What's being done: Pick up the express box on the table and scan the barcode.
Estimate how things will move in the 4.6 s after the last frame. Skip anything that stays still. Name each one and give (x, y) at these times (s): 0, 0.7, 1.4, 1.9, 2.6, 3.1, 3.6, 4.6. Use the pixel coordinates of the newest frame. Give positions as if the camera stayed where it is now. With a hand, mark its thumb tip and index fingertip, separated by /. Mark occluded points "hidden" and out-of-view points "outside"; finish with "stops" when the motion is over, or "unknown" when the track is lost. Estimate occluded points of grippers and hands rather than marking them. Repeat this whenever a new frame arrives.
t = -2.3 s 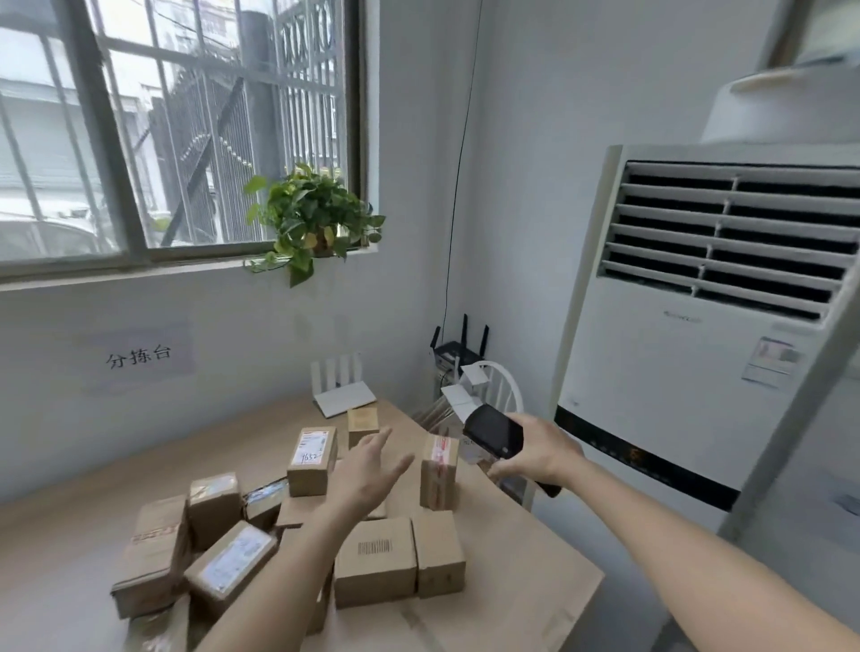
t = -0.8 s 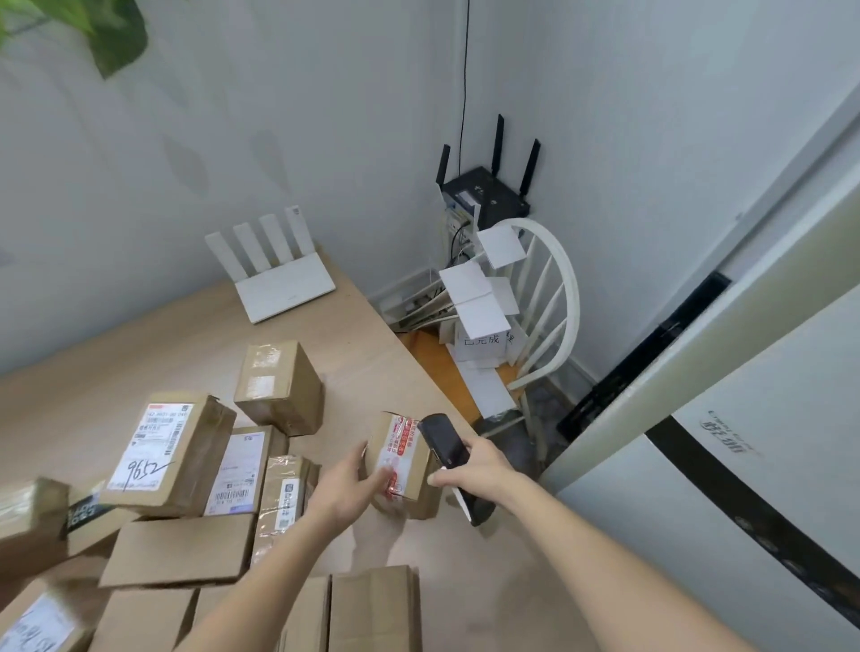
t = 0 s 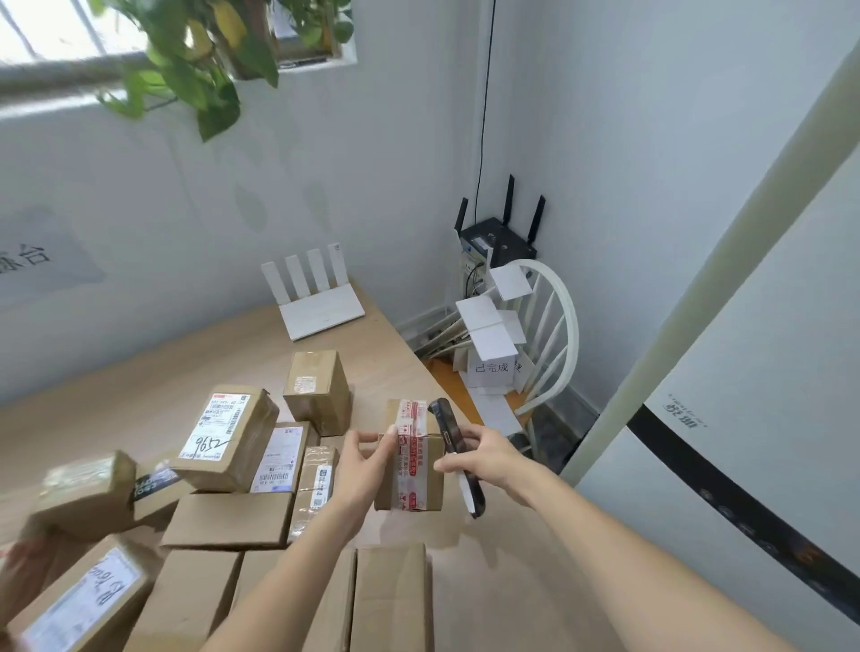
black handheld barcode scanner: (457, 454) outside outside outside outside outside outside hidden
cardboard box with red-and-white tape: (411, 454) outside hidden hidden hidden hidden hidden hidden
left hand: (396, 429)/(384, 443) outside unknown
right hand: (433, 468)/(447, 432) outside outside outside unknown

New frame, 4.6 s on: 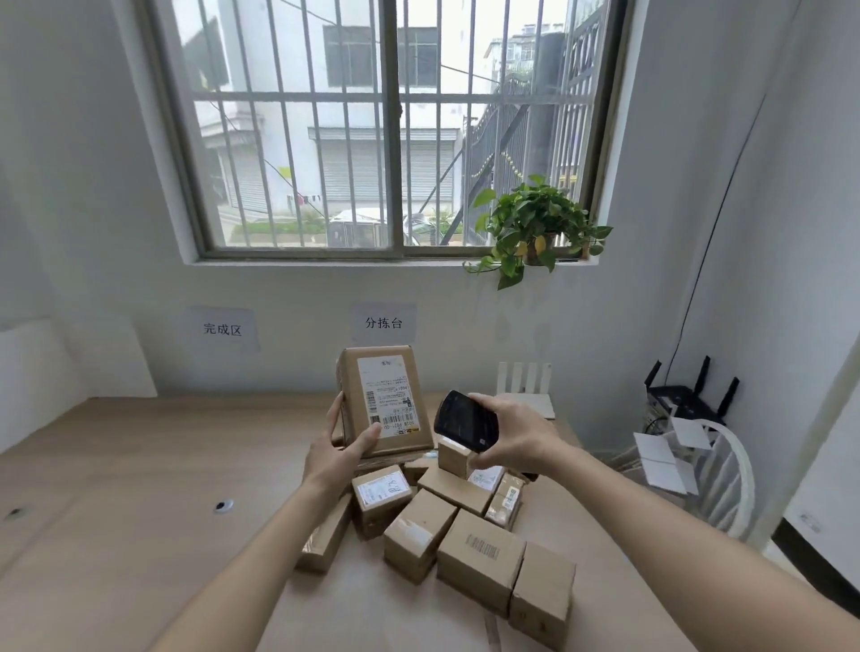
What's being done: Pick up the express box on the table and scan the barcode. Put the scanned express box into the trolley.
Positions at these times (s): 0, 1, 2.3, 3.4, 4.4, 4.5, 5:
black handheld barcode scanner: (476, 429) outside outside outside outside outside outside
left hand: (382, 429)/(347, 389) outside unknown
right hand: (470, 462)/(466, 397) outside outside outside outside outside outside

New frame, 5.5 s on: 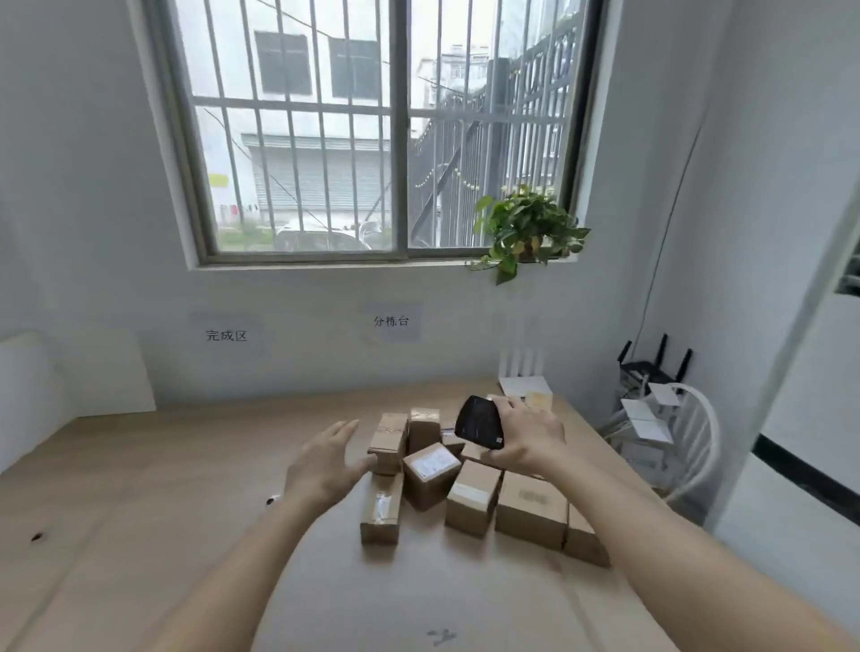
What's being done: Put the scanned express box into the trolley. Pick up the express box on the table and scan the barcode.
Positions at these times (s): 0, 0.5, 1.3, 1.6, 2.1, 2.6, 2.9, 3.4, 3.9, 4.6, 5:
black handheld barcode scanner: (486, 426) (638, 463) (644, 495) (638, 506) (634, 507) (642, 492) (652, 461) (672, 451) (702, 459) (719, 463) (713, 449)
small cardboard box with black print: (587, 538) (587, 538) (587, 538) (590, 536) (604, 555) (605, 530) (603, 485) (608, 451) (626, 455) (631, 445) (625, 436)
left hand: (375, 452)/(357, 414) (544, 464)/(527, 436) (586, 492)/(575, 478) (591, 503)/(578, 492) (602, 510)/(588, 504) (610, 476)/(600, 481) (610, 452)/(587, 451) (620, 457)/(602, 428) (642, 471)/(621, 426) (666, 451)/(633, 424) (658, 443)/(623, 417)
right hand: (477, 452)/(491, 401) (624, 482)/(645, 456) (634, 504)/(648, 496) (632, 513)/(642, 505) (627, 513)/(632, 508) (630, 494)/(636, 487) (636, 459)/(643, 452) (650, 456)/(656, 434) (684, 466)/(680, 441) (710, 487)/(696, 450) (708, 478)/(692, 438)

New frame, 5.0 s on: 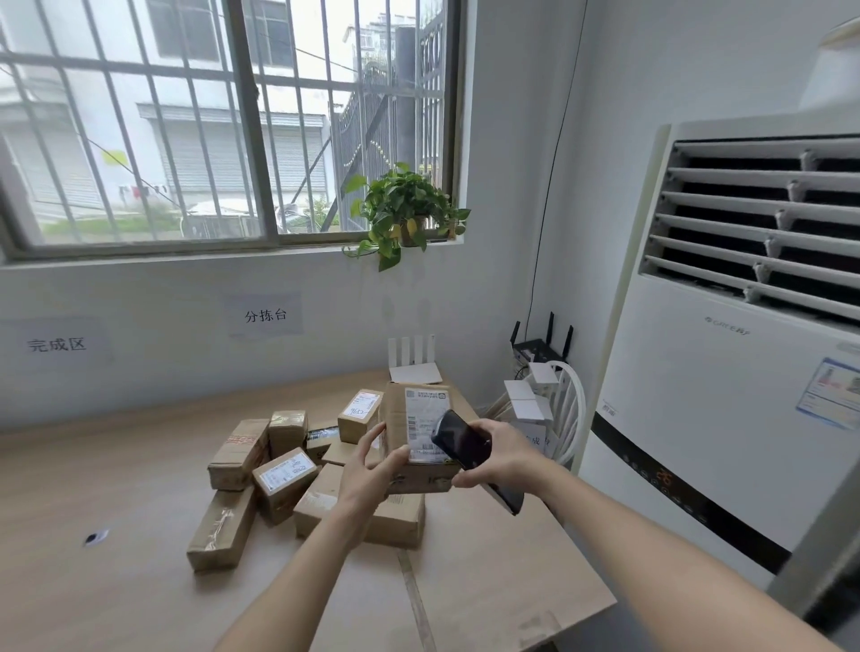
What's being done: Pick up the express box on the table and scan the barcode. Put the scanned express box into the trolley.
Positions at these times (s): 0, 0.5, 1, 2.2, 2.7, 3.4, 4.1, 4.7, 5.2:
black handheld barcode scanner: (472, 452) (465, 417) (458, 394) (123, 502) outside hidden hidden hidden hidden
small cardboard box with black print: (421, 437) (368, 402) (337, 385) outside hidden hidden hidden hidden hidden
left hand: (412, 452)/(389, 424) (367, 415)/(337, 389) (330, 396)/(302, 368) outside unknown
right hand: (455, 487)/(460, 440) (464, 450)/(457, 397) (458, 430)/(446, 377) (116, 552)/(112, 491) outside unknown

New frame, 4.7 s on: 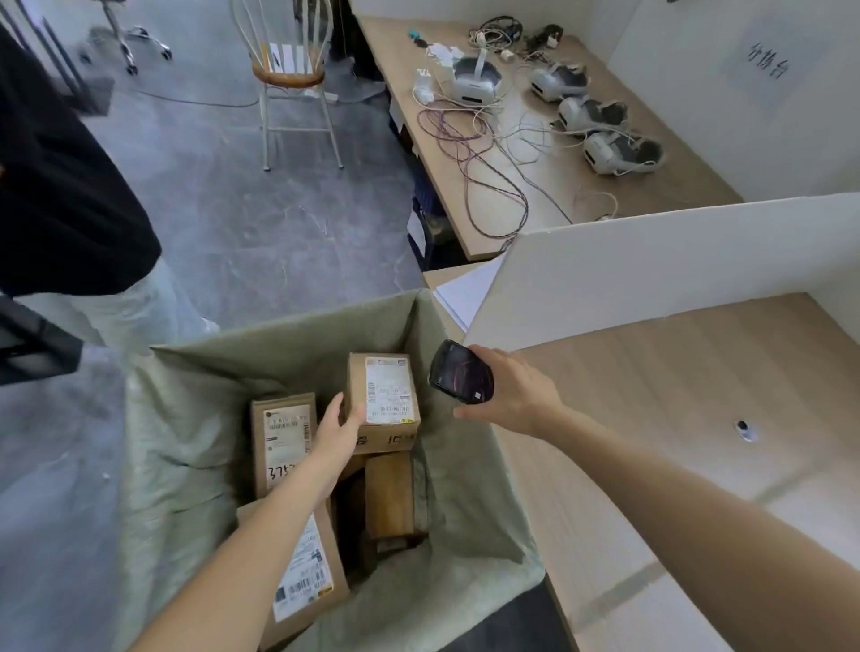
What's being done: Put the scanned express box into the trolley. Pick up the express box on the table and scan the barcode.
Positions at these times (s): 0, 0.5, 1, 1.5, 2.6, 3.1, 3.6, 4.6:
black handheld barcode scanner: (469, 376) (481, 384) (710, 433) hidden hidden hidden hidden hidden
small cardboard box with black print: (383, 401) (367, 428) (367, 428) hidden hidden hidden hidden hidden
left hand: (362, 399)/(341, 391) (366, 399)/(349, 377) (533, 390)/(508, 332) outside unknown
right hand: (455, 408)/(464, 359) (468, 416)/(476, 367) (683, 482)/(697, 416) unknown

